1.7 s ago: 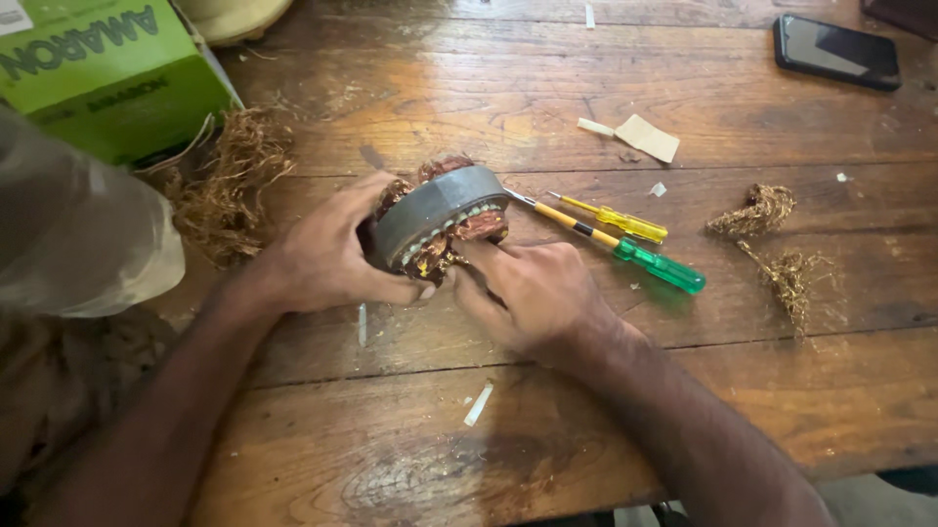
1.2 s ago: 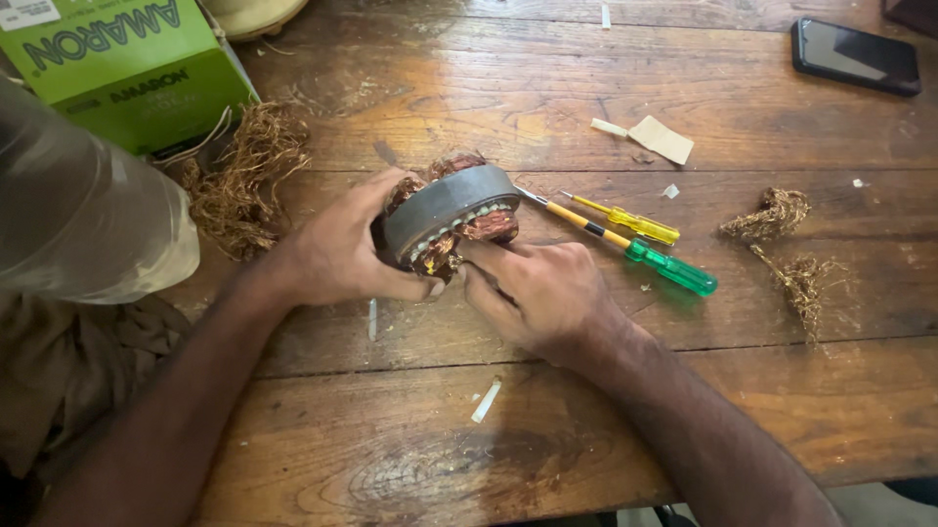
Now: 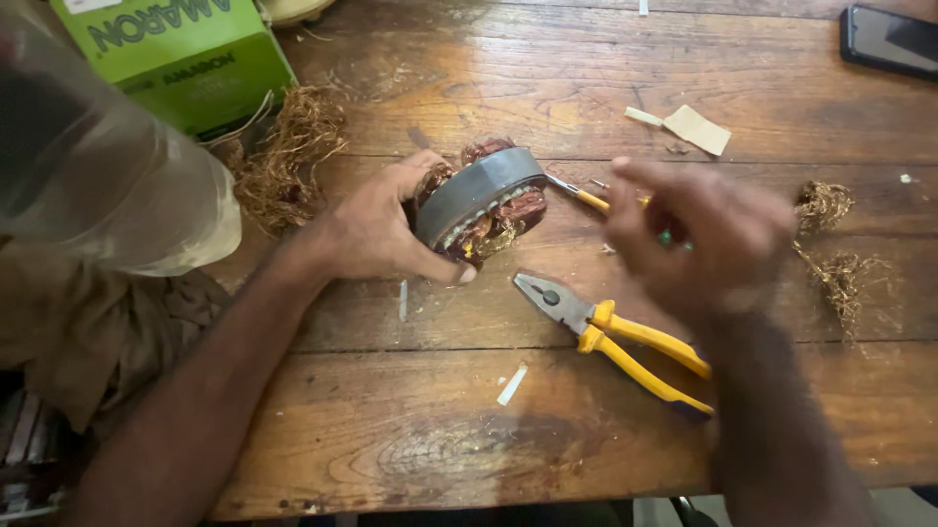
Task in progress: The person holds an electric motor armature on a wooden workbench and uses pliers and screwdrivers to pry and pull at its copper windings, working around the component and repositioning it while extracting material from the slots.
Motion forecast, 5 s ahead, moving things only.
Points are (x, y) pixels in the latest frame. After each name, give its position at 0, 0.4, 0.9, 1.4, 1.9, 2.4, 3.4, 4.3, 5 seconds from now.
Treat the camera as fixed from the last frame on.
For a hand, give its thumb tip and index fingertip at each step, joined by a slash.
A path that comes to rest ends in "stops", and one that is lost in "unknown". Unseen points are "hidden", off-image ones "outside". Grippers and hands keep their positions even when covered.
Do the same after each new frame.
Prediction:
green-handled screwdriver: (598, 203) (654, 229) (718, 322) (557, 333) (559, 331) (557, 328) (604, 342) (563, 213) (563, 213)
left hand: (466, 283)/(468, 200) (446, 278)/(465, 173) (483, 272)/(491, 135) (484, 262)/(483, 145) (488, 257)/(482, 142) (492, 262)/(485, 142) (493, 259)/(485, 141) (453, 277)/(448, 177) (450, 274)/(451, 191)
right hand: (624, 185)/(622, 170) (659, 253)/(672, 228) (707, 335)/(727, 280) (566, 376)/(559, 317) (573, 372)/(559, 305) (578, 368)/(558, 303) (635, 364)/(613, 322) (590, 213)/(589, 183) (575, 231)/(567, 202)

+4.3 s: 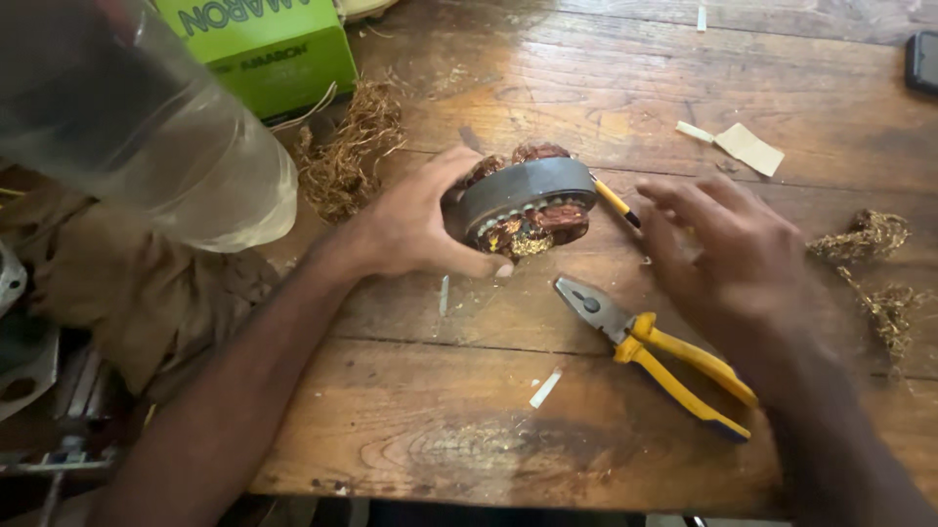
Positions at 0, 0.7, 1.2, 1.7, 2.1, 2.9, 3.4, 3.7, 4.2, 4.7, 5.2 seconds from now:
motor armature with copper windings: (525, 199) (527, 198) (537, 195) (538, 195) (536, 194) (542, 202) stops
left hand: (501, 276)/(501, 177) (497, 272)/(501, 192) (529, 273)/(507, 184) (521, 269)/(521, 184) (519, 268)/(522, 180) (519, 275)/(517, 197) (520, 276)/(526, 184) (524, 274)/(529, 179) (521, 276)/(524, 190) (522, 280)/(522, 180) (521, 274)/(529, 192)
right hand: (644, 223)/(644, 193) (628, 240)/(623, 210) (622, 253)/(617, 230) (608, 257)/(599, 231) (587, 259)/(555, 220) (601, 271)/(582, 235) (597, 254)/(557, 223) (600, 253)/(548, 228) (582, 263)/(568, 233) (593, 256)/(561, 223) (579, 265)/(547, 222)

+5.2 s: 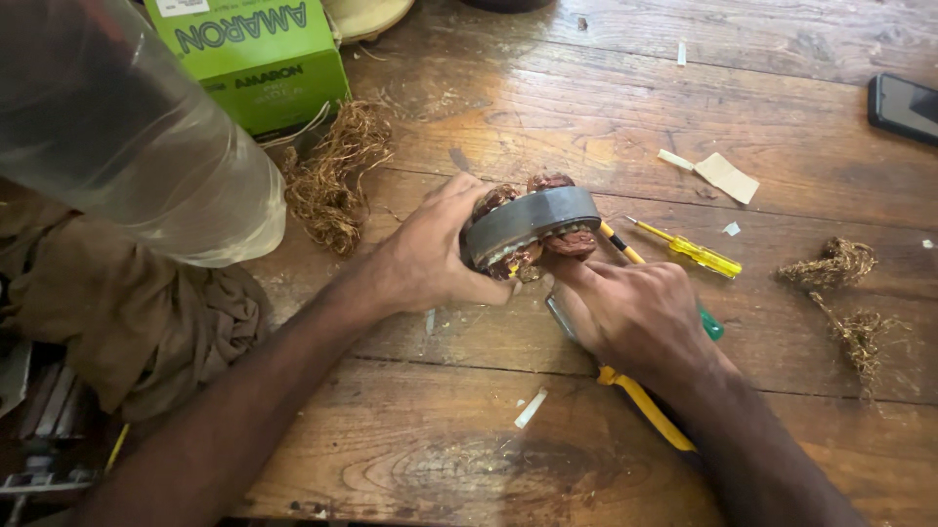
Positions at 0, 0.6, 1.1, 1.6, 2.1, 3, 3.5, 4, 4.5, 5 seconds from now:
left hand: (508, 294)/(517, 214) (511, 296)/(513, 214) (511, 298)/(509, 219) (509, 294)/(515, 214) (512, 297)/(512, 217) (508, 302)/(506, 209) (501, 304)/(502, 218) (498, 296)/(501, 213) (503, 293)/(495, 152) (467, 272)/(500, 259)
right hand: (565, 286)/(534, 244) (568, 283)/(546, 248) (570, 286)/(550, 256) (568, 291)/(549, 252) (572, 287)/(544, 251) (571, 278)/(542, 262) (577, 287)/(547, 265) (565, 291)/(548, 266) (567, 295)/(556, 264) (565, 293)/(546, 262)

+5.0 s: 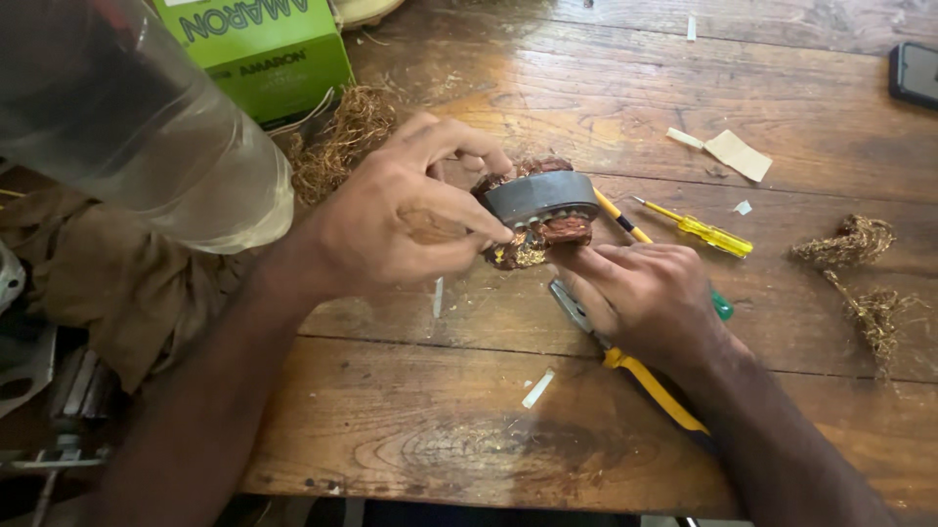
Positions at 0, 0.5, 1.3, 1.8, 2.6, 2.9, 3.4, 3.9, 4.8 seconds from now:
left hand: (470, 253)/(503, 239) (452, 232)/(467, 219) (471, 284)/(464, 272) (467, 261)/(466, 254) (479, 245)/(468, 245) (468, 257)/(467, 233) (468, 250)/(465, 237) (469, 271)/(465, 258) (469, 267)/(462, 243)
right hand: (570, 273)/(551, 242) (570, 274)/(547, 242) (570, 273)/(552, 254) (818, 190)/outside (626, 229)/(678, 178) (621, 231)/(672, 175) (615, 235)/(656, 179) (615, 235)/(653, 183) (615, 238)/(646, 183)

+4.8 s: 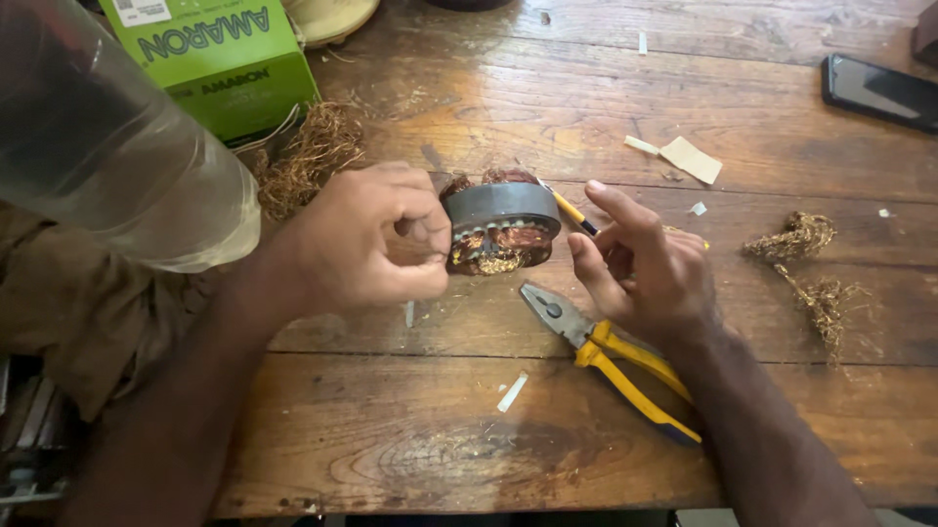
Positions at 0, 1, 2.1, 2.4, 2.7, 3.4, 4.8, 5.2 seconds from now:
motor armature with copper windings: (498, 220) (510, 219) (514, 212) (517, 211) (513, 217) (509, 225) (496, 221) (499, 224)
left hand: (437, 274)/(429, 251) (422, 297)/(417, 290) (432, 308)/(440, 298) (428, 307)/(431, 293) (413, 261)/(419, 246) (473, 247)/(476, 210) (487, 241)/(477, 200) (489, 242)/(480, 196)
right hand: (577, 240)/(601, 187) (593, 232)/(619, 195) (628, 214)/(628, 169) (653, 194)/(669, 145) (680, 181)/(701, 132) (665, 185)/(682, 151) (678, 177)/(695, 140) (676, 177)/(693, 137)

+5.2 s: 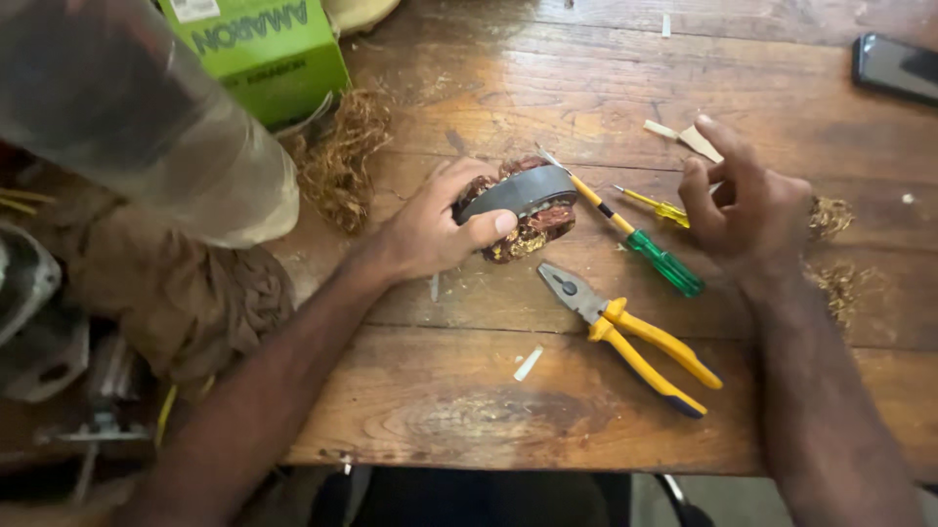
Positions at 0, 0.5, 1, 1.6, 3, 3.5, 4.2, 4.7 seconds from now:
motor armature with copper windings: (519, 206) (523, 205) (537, 208) (532, 210) (532, 213) (533, 213) (538, 213) (539, 233)
left hand: (509, 223)/(501, 180) (513, 210)/(505, 214) (537, 213)/(513, 202) (539, 224)/(518, 210) (538, 224)/(524, 211) (538, 224)/(520, 204) (543, 224)/(534, 200) (530, 200)/(517, 129)
right hand: (691, 162)/(708, 123) (670, 171)/(678, 136) (651, 180)/(658, 143) (658, 178)/(666, 148) (640, 196)/(643, 159) (637, 197)/(638, 162) stops

